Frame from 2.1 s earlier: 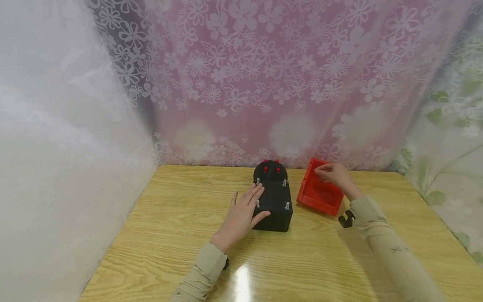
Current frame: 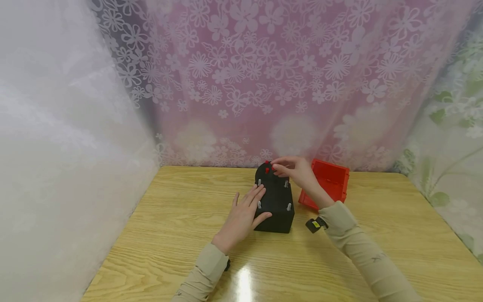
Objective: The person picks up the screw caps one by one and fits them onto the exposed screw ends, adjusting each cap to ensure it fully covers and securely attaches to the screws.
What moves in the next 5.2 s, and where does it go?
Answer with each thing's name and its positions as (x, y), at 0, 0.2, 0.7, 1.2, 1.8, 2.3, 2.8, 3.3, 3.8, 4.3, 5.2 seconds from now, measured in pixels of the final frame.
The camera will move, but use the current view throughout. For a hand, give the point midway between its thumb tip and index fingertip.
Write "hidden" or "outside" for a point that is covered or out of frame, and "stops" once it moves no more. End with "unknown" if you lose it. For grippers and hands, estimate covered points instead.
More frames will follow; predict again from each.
small red screw cap: (272, 165) (267, 168) (262, 174) (260, 177) (258, 181) stops
right hand: (277, 165) (272, 167) (267, 173) (264, 177) (263, 180) (266, 174) (287, 161) (306, 155) (318, 160) (322, 172) (323, 177)

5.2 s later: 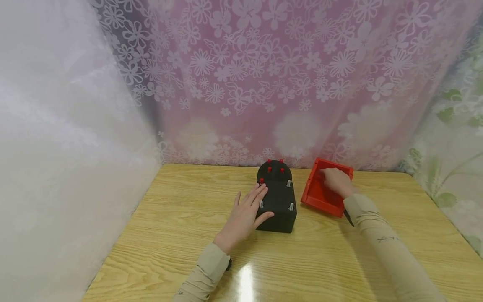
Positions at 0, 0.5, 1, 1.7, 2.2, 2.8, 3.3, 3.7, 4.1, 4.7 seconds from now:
small red screw cap: hidden hidden hidden (319, 168) (320, 165) (307, 172) (297, 174) (292, 177) (290, 178) (288, 181)
right hand: (327, 177) (325, 182) (323, 178) (322, 169) (325, 165) (312, 169) (303, 171) (297, 173) (296, 176) (293, 180)

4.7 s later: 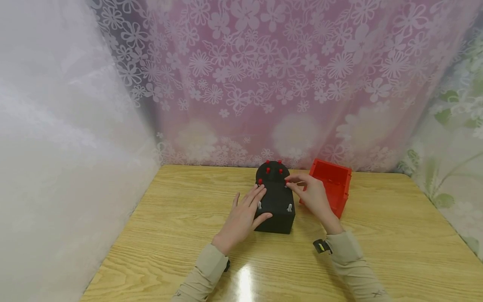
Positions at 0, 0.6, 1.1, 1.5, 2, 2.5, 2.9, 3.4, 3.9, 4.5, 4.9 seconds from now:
right hand: (291, 181) (300, 172) (310, 168) (323, 160) (329, 171) (332, 179) (333, 178) (334, 180) (334, 181) (324, 181) (323, 175)

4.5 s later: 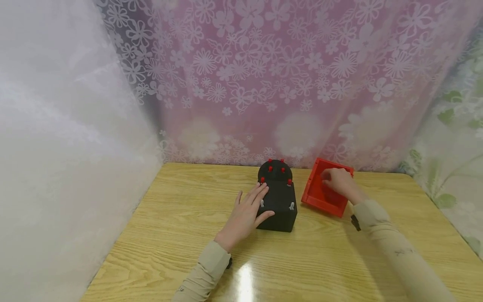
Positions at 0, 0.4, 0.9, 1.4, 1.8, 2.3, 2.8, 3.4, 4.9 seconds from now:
small red screw cap: hidden (322, 173) (324, 172) (320, 169) (309, 169) (296, 171) (281, 178) (269, 192) (262, 202)
right hand: (326, 180) (325, 174) (329, 170) (325, 167) (314, 168) (300, 169) (287, 178) (272, 191) (270, 199)

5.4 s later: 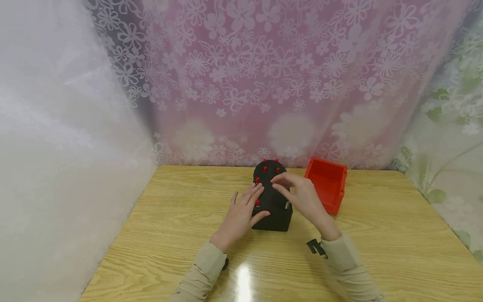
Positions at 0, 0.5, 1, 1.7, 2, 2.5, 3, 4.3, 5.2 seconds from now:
right hand: (278, 185) (309, 158) (325, 164) (332, 177) (332, 179) (333, 177) (331, 180) (319, 174) (315, 172)

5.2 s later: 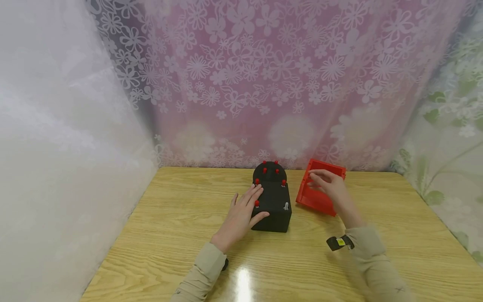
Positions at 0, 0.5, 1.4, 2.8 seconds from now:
small red screw cap: (309, 174) (304, 179) (292, 194) (286, 203)
right hand: (314, 173) (309, 178) (296, 192) (292, 204)

